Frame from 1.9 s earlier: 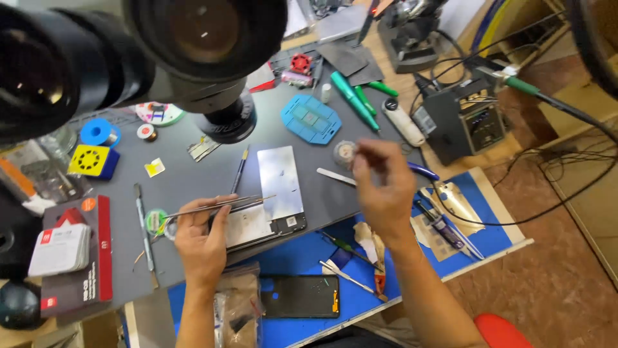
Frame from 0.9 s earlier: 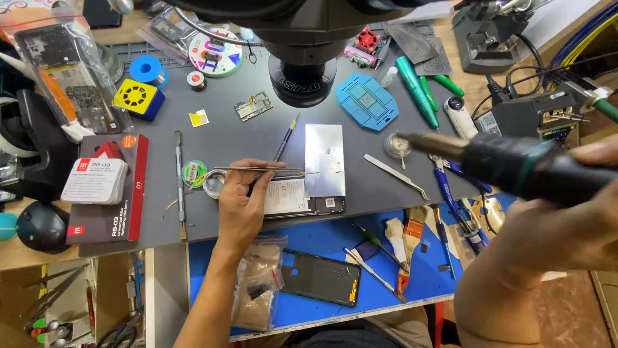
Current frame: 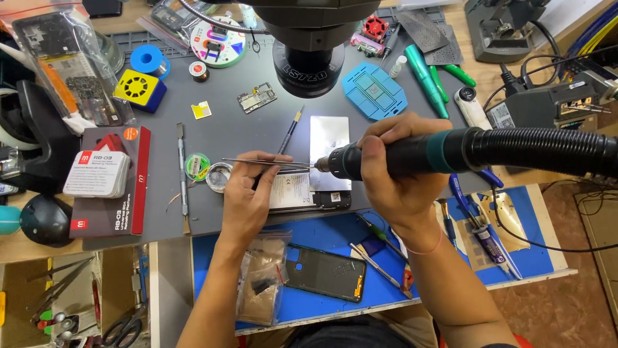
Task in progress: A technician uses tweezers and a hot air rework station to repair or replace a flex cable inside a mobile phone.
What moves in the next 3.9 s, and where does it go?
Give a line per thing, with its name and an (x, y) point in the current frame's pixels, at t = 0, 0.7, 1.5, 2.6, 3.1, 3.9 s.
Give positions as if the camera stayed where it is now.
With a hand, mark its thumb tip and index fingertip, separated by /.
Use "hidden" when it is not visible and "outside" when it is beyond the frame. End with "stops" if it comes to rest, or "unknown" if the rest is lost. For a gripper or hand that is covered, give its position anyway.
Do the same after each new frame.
black and teal hot air gun: (425, 155) (424, 154) (413, 152) stops

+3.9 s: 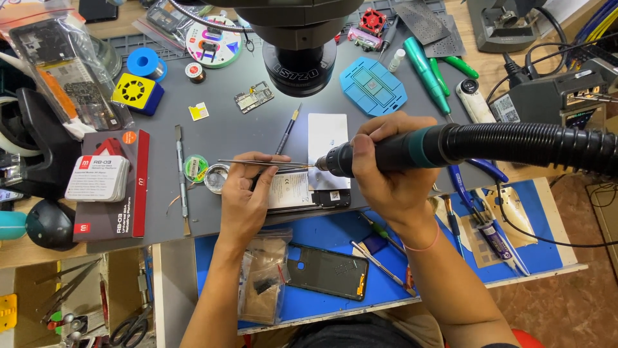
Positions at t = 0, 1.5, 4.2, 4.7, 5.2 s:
straight metal tweezers: (264, 162) (264, 162) (252, 161) (288, 208) (388, 190)
left hand: (274, 169)/(270, 161) (274, 169)/(270, 161) (263, 165)/(259, 158) (297, 203)/(298, 202) (305, 216)/(305, 199)

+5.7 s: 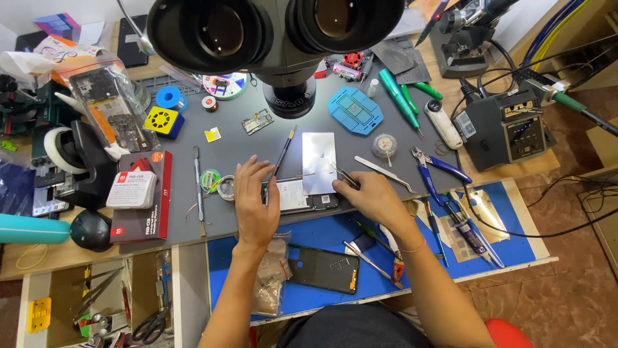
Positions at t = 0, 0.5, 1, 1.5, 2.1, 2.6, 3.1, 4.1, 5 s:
straight metal tweezers: (351, 181) (355, 177) (402, 170) (401, 180) (378, 197) (364, 206) (377, 203) (390, 199) (362, 204)
shiny rectangular metal plate: (320, 163) (323, 161) (346, 160) stops
dark-handled precision knife: (282, 157) (282, 157) (280, 158) (285, 153) (284, 143) (275, 145) stops
opened black smartphone: (295, 195) (295, 195) (295, 195) (295, 195) (295, 195) (296, 194) (298, 197) (273, 193) (281, 184)
left hand: (273, 179)/(274, 168) (276, 179)/(277, 169) (280, 172)/(274, 163) (284, 164)/(276, 165) (277, 152)/(271, 144) (286, 218)/(281, 172) (292, 202)/(281, 188) (285, 210)/(277, 182) (312, 199)/(269, 185)
right hand: (337, 186)/(345, 196) (346, 181)/(351, 191) (389, 169)/(395, 174) (388, 179)/(391, 178) (366, 200)/(366, 199) (354, 211)/(353, 211) (365, 208)/(363, 207) (385, 192)/(376, 170) (345, 198)/(336, 184)

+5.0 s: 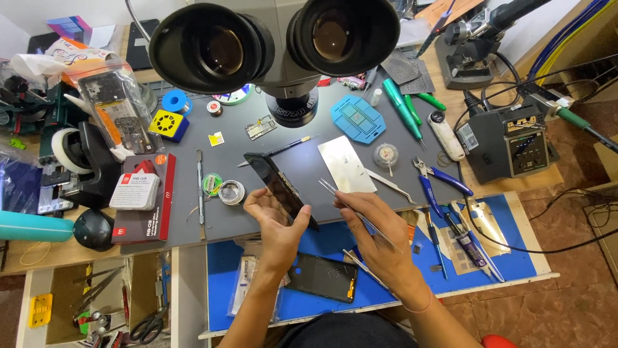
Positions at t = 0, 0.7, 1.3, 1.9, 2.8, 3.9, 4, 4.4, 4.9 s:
straight metal tweezers: (359, 215) (341, 221) (337, 217) (339, 219) (341, 218) (393, 176) (389, 174) (356, 184) (351, 188)
opened black smartphone: (281, 190) (281, 189) (284, 187) (285, 189) (286, 188) (301, 205) (303, 208) (306, 214) (310, 216)
left hand: (312, 206)/(269, 191) (311, 205)/(267, 172) (319, 210)/(267, 174) (318, 212)/(267, 175) (318, 212)/(266, 176) (303, 217)/(296, 177) (301, 214)/(299, 180) (298, 209)/(301, 184) (301, 212)/(302, 185)
right hand: (343, 208)/(335, 194) (327, 225)/(326, 205) (322, 213)/(317, 200) (321, 211)/(316, 202) (322, 210)/(316, 201) (381, 173)/(359, 174) (378, 174)/(362, 174) (349, 183)/(347, 179) (342, 188)/(341, 185)

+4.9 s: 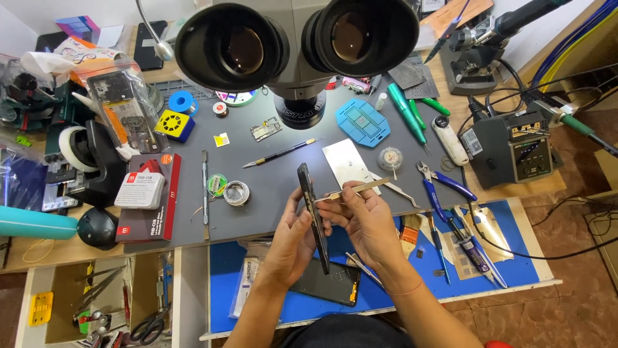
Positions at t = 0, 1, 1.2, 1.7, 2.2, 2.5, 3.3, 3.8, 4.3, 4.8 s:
straight metal tweezers: (355, 189) (353, 186) (351, 188) (354, 193) (354, 195) (353, 203) (356, 207) (356, 220) (363, 211) (366, 211)
left hand: (306, 212)/(306, 186) (309, 214)/(297, 184) (311, 216)/(296, 185) (313, 218)/(292, 183) (311, 218)/(294, 179) (312, 220)/(291, 181) (313, 219)/(295, 182) (309, 218)/(301, 185) (314, 224)/(302, 185) (319, 228)/(301, 185)
right hand: (346, 189)/(345, 186) (321, 201)/(319, 200) (316, 205)/(318, 203) (318, 210)/(320, 207) (317, 210)/(319, 212) (316, 213)/(318, 211) (318, 214)/(317, 210) (318, 220)/(312, 212) (320, 219)/(318, 214) (322, 218)/(321, 212)

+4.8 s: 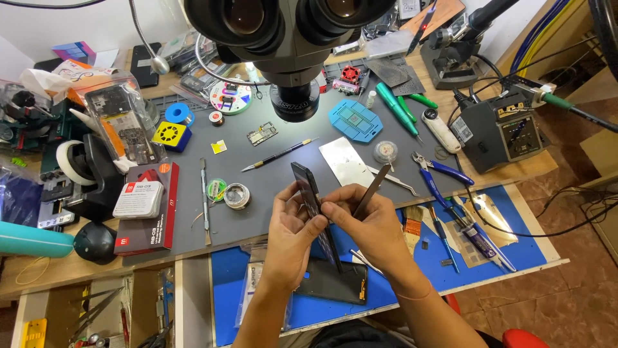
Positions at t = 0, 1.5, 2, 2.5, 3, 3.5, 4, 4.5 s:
straight metal tweezers: (369, 195) (397, 191) (383, 187) (376, 197) (375, 199) (379, 204) (384, 212) (385, 208)
left hand: (324, 216)/(301, 180) (322, 220)/(307, 191) (318, 214)/(303, 188) stops
right hand: (326, 207)/(324, 202) (389, 183)/(374, 187) (367, 187)/(362, 181) (348, 200)/(352, 190) (337, 203)/(340, 191) (339, 204)/(345, 193) (342, 209)/(351, 199) (341, 209)/(351, 199)

